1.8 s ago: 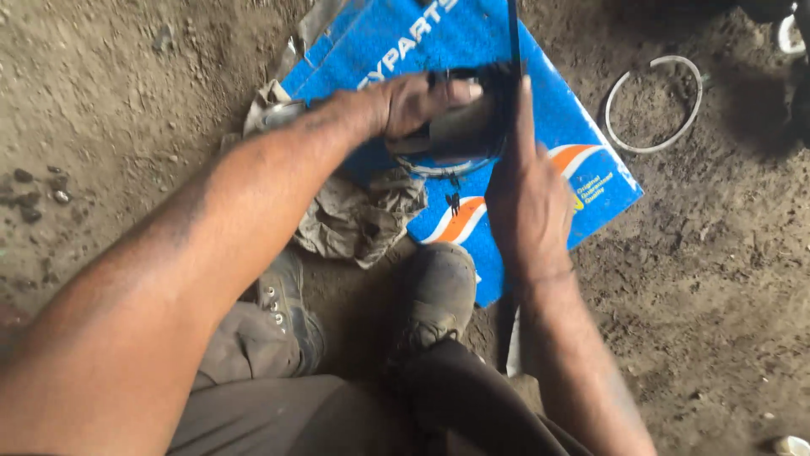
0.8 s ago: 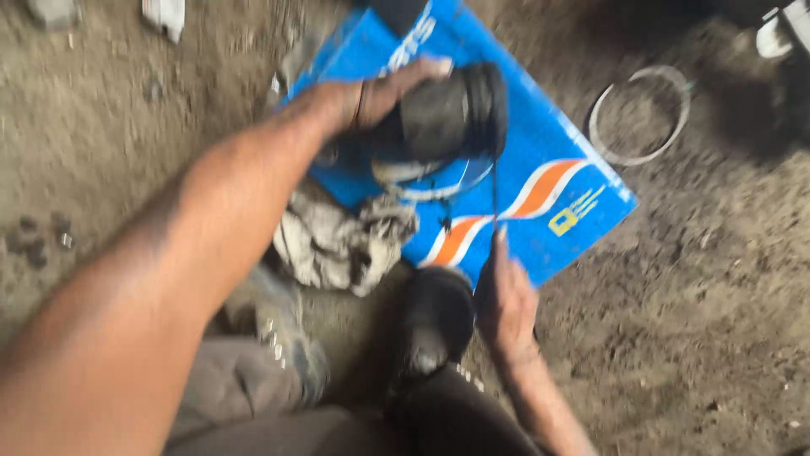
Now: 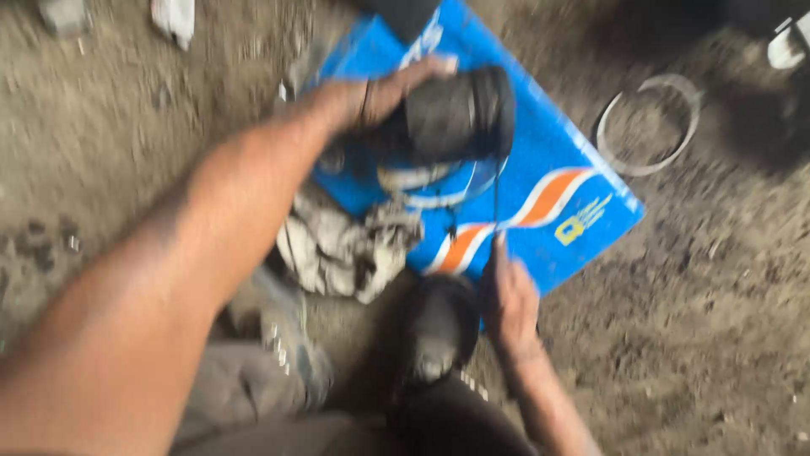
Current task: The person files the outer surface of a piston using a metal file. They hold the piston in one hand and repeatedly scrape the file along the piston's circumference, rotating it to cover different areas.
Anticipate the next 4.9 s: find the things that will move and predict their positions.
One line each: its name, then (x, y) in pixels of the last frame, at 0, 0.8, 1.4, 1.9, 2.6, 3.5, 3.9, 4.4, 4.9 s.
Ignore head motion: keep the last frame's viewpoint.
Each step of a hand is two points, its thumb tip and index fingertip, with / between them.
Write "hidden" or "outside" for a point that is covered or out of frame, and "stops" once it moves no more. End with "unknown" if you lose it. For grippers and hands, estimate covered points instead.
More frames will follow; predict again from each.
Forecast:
dark piston with connecting rod: (452, 119) (459, 88) (466, 120) (468, 108) (470, 109) (465, 105) (468, 107) (474, 106) (476, 109)
flat metal file: (497, 177) (513, 101) (519, 74) (531, 59) (532, 41) (511, 121) (503, 158) (522, 113) (545, 48)
left hand: (451, 60)/(445, 84) (456, 27)/(453, 32) (466, 133)/(455, 120) (475, 114)/(481, 98) (472, 114)/(475, 103) (464, 95)/(482, 79) (468, 97)/(483, 85) (461, 111)/(475, 100) (471, 99)/(472, 100)
right hand: (494, 246)/(506, 197) (506, 219)/(526, 166) (505, 220)/(530, 164) (490, 214)/(529, 131) (501, 198)/(533, 134) (482, 225)/(516, 156) (485, 244)/(514, 177) (482, 230)/(520, 170) (494, 200)/(537, 134)

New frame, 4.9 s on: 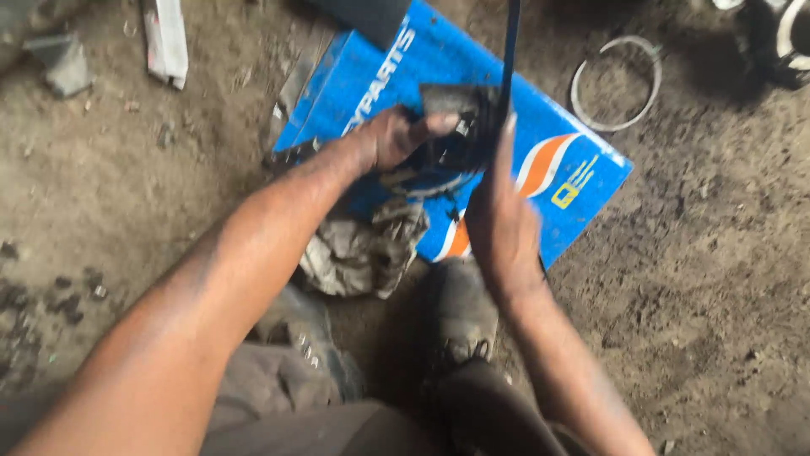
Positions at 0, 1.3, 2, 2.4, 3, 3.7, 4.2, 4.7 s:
flat metal file: (509, 63) (568, 221) (571, 183) (553, 169) (513, 153) (487, 151) (486, 150) (514, 240)
left hand: (450, 121)/(455, 118) (455, 157)/(427, 154) (441, 121)/(394, 128) (472, 186)/(427, 71) (421, 173)/(437, 74) (458, 180)/(441, 73) stops
right hand: (491, 206)/(517, 141) (547, 308)/(580, 270) (551, 276)/(586, 233) (541, 261)/(573, 217) (505, 252)/(533, 206) (490, 261)/(501, 211) (488, 238)/(498, 175) (501, 322)/(518, 277)

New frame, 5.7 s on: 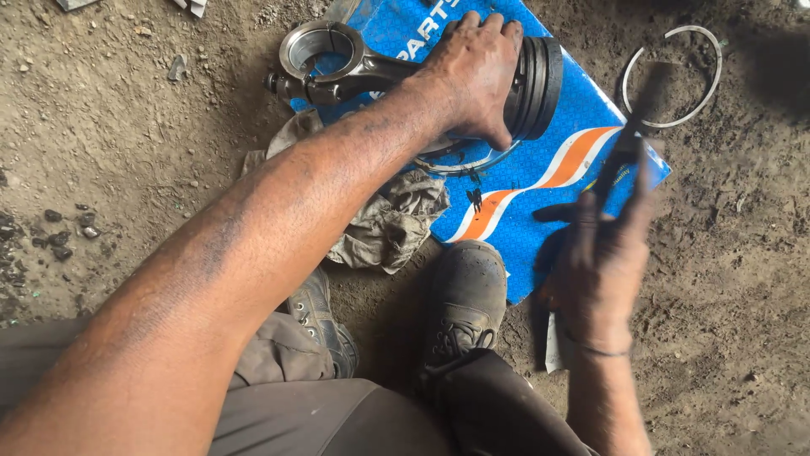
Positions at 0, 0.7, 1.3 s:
flat metal file: (629, 133) (540, 117) (543, 108)
right hand: (582, 204)/(604, 167) (519, 203)/(543, 159) (519, 178)/(536, 143)

